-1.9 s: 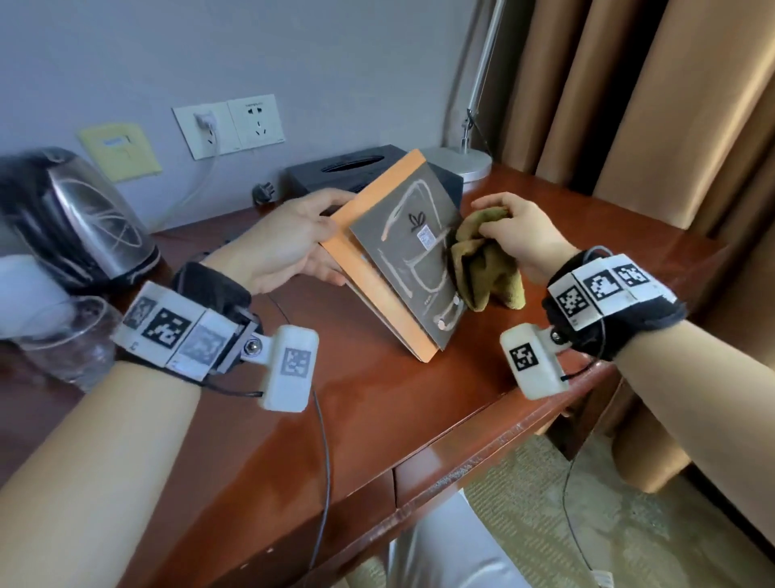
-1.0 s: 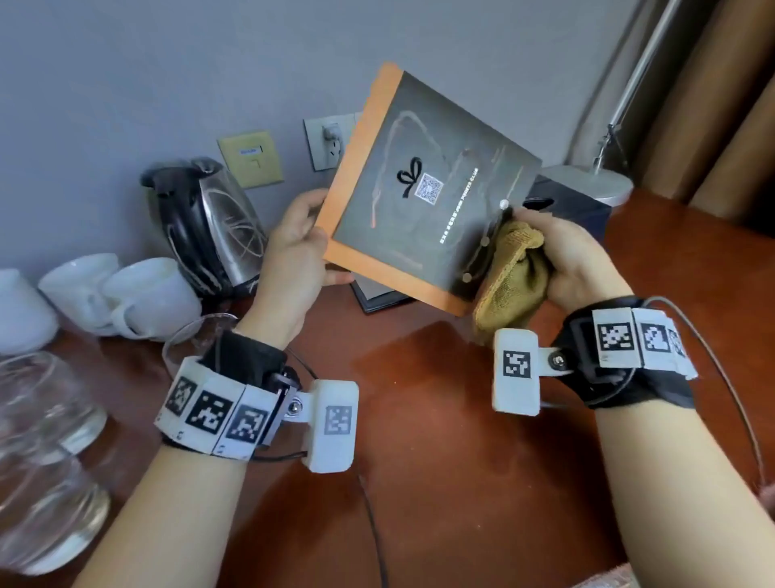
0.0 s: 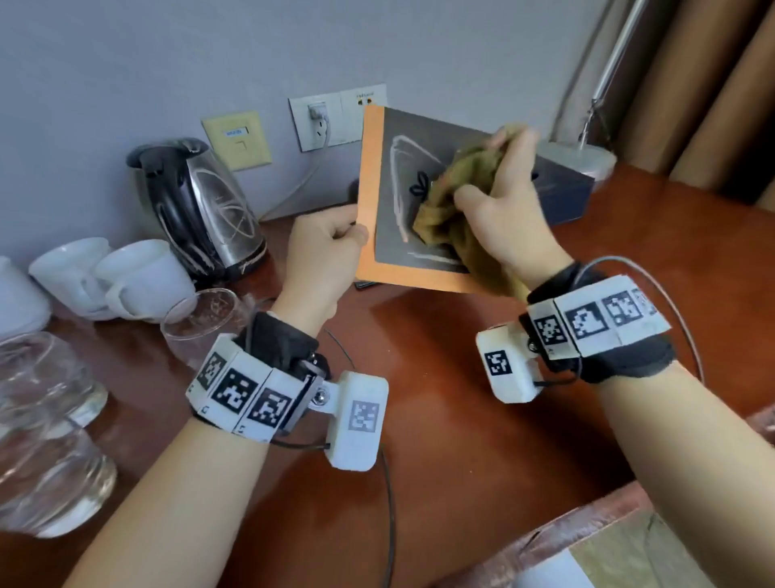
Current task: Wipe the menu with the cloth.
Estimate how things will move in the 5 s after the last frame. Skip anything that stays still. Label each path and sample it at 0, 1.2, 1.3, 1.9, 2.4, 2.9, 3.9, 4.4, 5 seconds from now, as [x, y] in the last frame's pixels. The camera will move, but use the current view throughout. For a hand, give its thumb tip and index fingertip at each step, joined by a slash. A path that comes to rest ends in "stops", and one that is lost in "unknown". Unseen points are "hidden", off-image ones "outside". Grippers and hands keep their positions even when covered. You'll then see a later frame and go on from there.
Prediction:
gray menu with orange border: [436, 200] [447, 194] [437, 185] [423, 170] [410, 164] [433, 199] [426, 223] [423, 216] [420, 194]
olive green cloth: [464, 212] [525, 166] [518, 159] [430, 201] [387, 178] [447, 170] [438, 191] [415, 224] [401, 177]
left hand: [364, 228]/[398, 211] [369, 227]/[388, 208] [360, 207]/[373, 184] [337, 198]/[343, 158] [321, 188]/[324, 150] [341, 206]/[356, 177] [339, 230]/[351, 205] [340, 217]/[354, 192] [338, 203]/[350, 170]
right hand: [465, 185]/[482, 149] [528, 172]/[524, 116] [523, 173]/[521, 112] [416, 191]/[378, 150] [396, 262]/[378, 190] [433, 143]/[429, 118] [455, 175]/[458, 153] [419, 269]/[393, 195] [402, 232]/[377, 182]

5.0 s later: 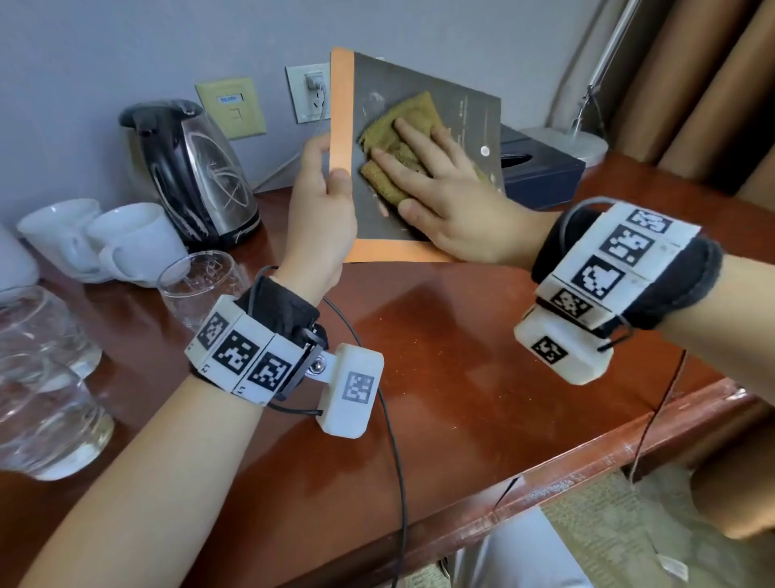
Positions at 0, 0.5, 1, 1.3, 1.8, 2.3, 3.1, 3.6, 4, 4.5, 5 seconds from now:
gray menu with orange border: [418, 164] [446, 174] [431, 156] [403, 141] [416, 147] [399, 131] [396, 141] [390, 124] [371, 110] [358, 103] [365, 109]
olive green cloth: [400, 145] [428, 112] [389, 77] [369, 174] [379, 147] [368, 162] [447, 161] [453, 175] [428, 185] [376, 213] [388, 204]
left hand: [337, 169]/[350, 136] [360, 181]/[381, 146] [344, 163]/[357, 121] [316, 161]/[331, 119] [329, 164]/[348, 120] [312, 161]/[324, 114] [316, 168]/[323, 116] [306, 175]/[309, 127] [297, 165]/[291, 120] [284, 168]/[277, 120] [299, 171]/[289, 121]
right hand: [399, 200]/[376, 151] [428, 154]/[421, 70] [407, 109]/[373, 44] [399, 203]/[353, 174] [406, 161]/[364, 110] [388, 187]/[355, 124] [457, 177]/[459, 108] [462, 190]/[463, 132] [451, 189]/[413, 138] [408, 223]/[349, 189] [418, 226]/[374, 165]

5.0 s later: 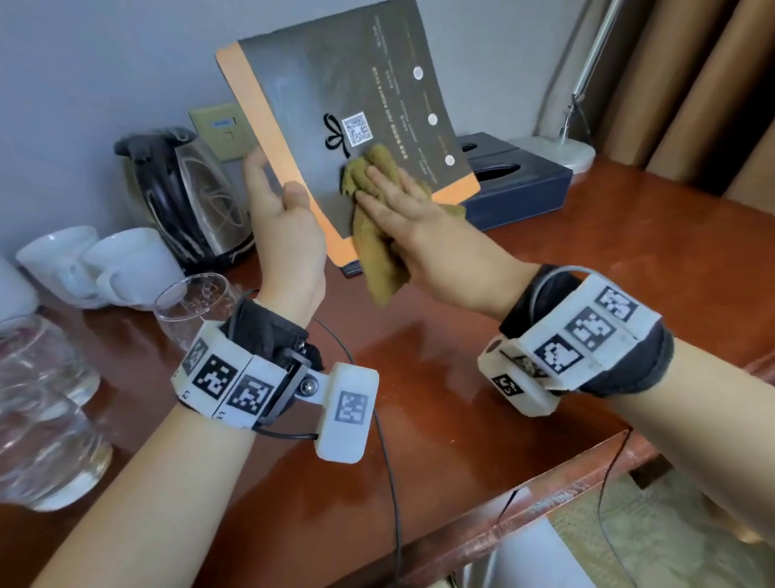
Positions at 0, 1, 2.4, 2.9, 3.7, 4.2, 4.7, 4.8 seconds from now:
gray menu with orange border: [351, 131] [369, 163] [405, 181] [374, 216] [399, 214] [405, 208] [368, 189] [364, 189]
olive green cloth: [378, 221] [389, 224] [520, 207] [527, 131] [363, 202] [354, 199] [410, 212] [394, 206]
left hand: [289, 193]/[278, 146] [293, 204]/[304, 162] [308, 167]/[355, 171] [305, 195]/[328, 184] [342, 190]/[368, 165] [347, 195]/[369, 169] [319, 175]/[344, 149] [319, 177]/[345, 148]
right hand: [408, 241]/[362, 184] [406, 288]/[377, 221] [486, 192]/[468, 195] [541, 116]/[538, 131] [381, 237]/[355, 181] [382, 226]/[347, 169] [408, 187]/[400, 140] [368, 191]/[373, 139]

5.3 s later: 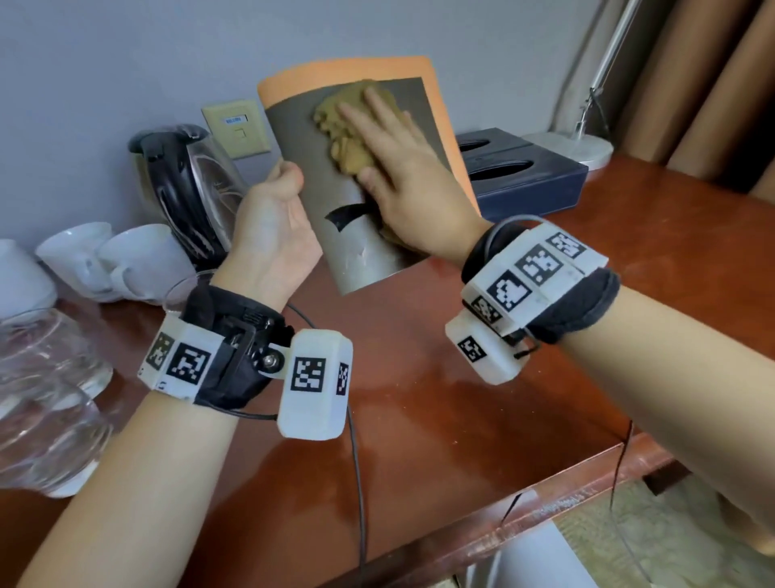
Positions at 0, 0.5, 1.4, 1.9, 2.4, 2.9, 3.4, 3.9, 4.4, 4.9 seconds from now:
gray menu with orange border: [369, 167] [341, 149] [331, 148] [427, 190] [445, 217] [456, 196] [446, 174] [449, 145] [433, 139] [414, 130]
olive green cloth: [357, 127] [332, 205] [434, 185] [505, 177] [493, 222] [484, 175] [446, 171] [505, 154] [525, 160] [470, 213]
left hand: [310, 168]/[311, 155] [273, 148]/[295, 126] [270, 145]/[276, 123] [373, 179]/[376, 178] [408, 207]/[410, 200] [408, 189]/[412, 181] [396, 180]/[403, 172] [398, 167]/[400, 158] [382, 161]/[382, 147] [369, 156]/[367, 141]
right hand: [363, 173]/[341, 111] [360, 237]/[317, 204] [430, 138]/[418, 136] [493, 156]/[487, 138] [476, 190]/[467, 170] [485, 174]/[471, 146] [445, 190]/[427, 154] [502, 149]/[482, 135] [511, 147]/[495, 129] [455, 214]/[433, 194]

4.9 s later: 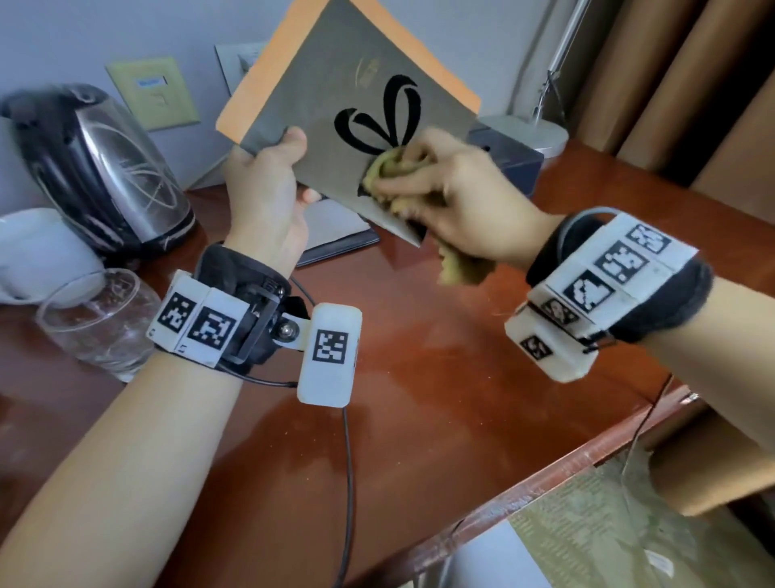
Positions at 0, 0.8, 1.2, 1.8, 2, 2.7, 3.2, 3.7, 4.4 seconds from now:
gray menu with orange border: [354, 107] [352, 116] [365, 135] [330, 89] [337, 92] [351, 90] [382, 112] [385, 102] [360, 98]
olive green cloth: [418, 206] [435, 185] [446, 104] [408, 125] [416, 139] [415, 147] [438, 68] [501, 77] [416, 179]
left hand: [301, 135]/[297, 117] [303, 138]/[299, 121] [316, 157]/[307, 147] [293, 136]/[282, 122] [303, 138]/[293, 125] [310, 135]/[299, 127] [332, 127]/[334, 114] [326, 127]/[324, 114] [308, 130]/[297, 113]
right hand: [401, 206]/[376, 183] [441, 203]/[409, 127] [444, 103]/[464, 57] [397, 149]/[397, 108] [412, 167]/[409, 107] [419, 169]/[427, 116] [446, 57]/[439, 0] [515, 66]/[513, 36] [409, 177]/[416, 150]

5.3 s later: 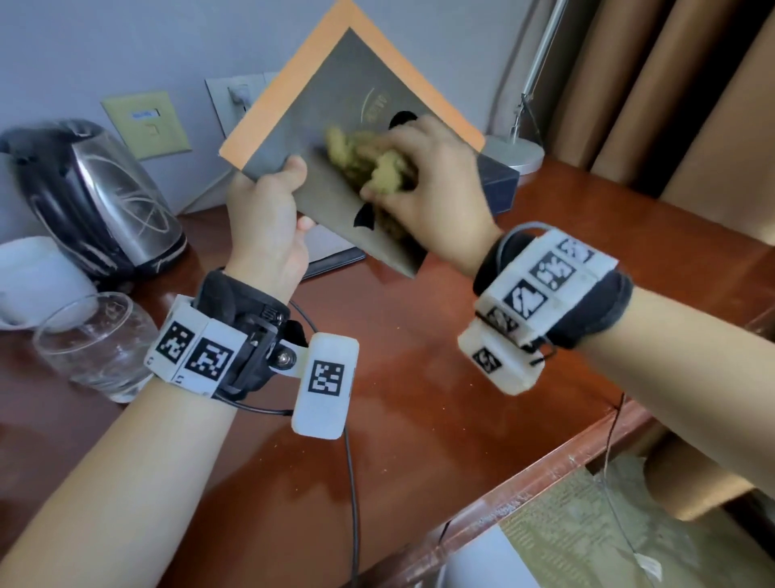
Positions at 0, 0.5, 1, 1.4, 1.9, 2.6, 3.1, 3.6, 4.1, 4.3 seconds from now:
gray menu with orange border: [354, 139] [343, 138] [344, 132] [366, 183] [332, 204] [500, 276] [493, 274] [483, 296] stops
olive green cloth: [373, 167] [434, 176] [441, 95] [430, 170] [497, 251] [612, 274] [607, 289] [544, 270] [370, 247] [302, 249]
left hand: [299, 171]/[297, 151] [293, 170]/[285, 153] [293, 165]/[286, 145] [308, 179]/[306, 166] [247, 180]/[251, 178] [431, 288]/[430, 282] [438, 295]/[428, 271] [422, 267]/[420, 265] [208, 200]/[223, 201] [103, 209]/[120, 208]
right hand: [367, 189]/[369, 149] [429, 185]/[430, 155] [446, 80]/[454, 51] [438, 169]/[418, 145] [455, 224]/[472, 262] [571, 254]/[592, 265] [584, 262]/[599, 260] [514, 236]/[525, 236] [334, 203]/[358, 212] [259, 211]/[280, 213]

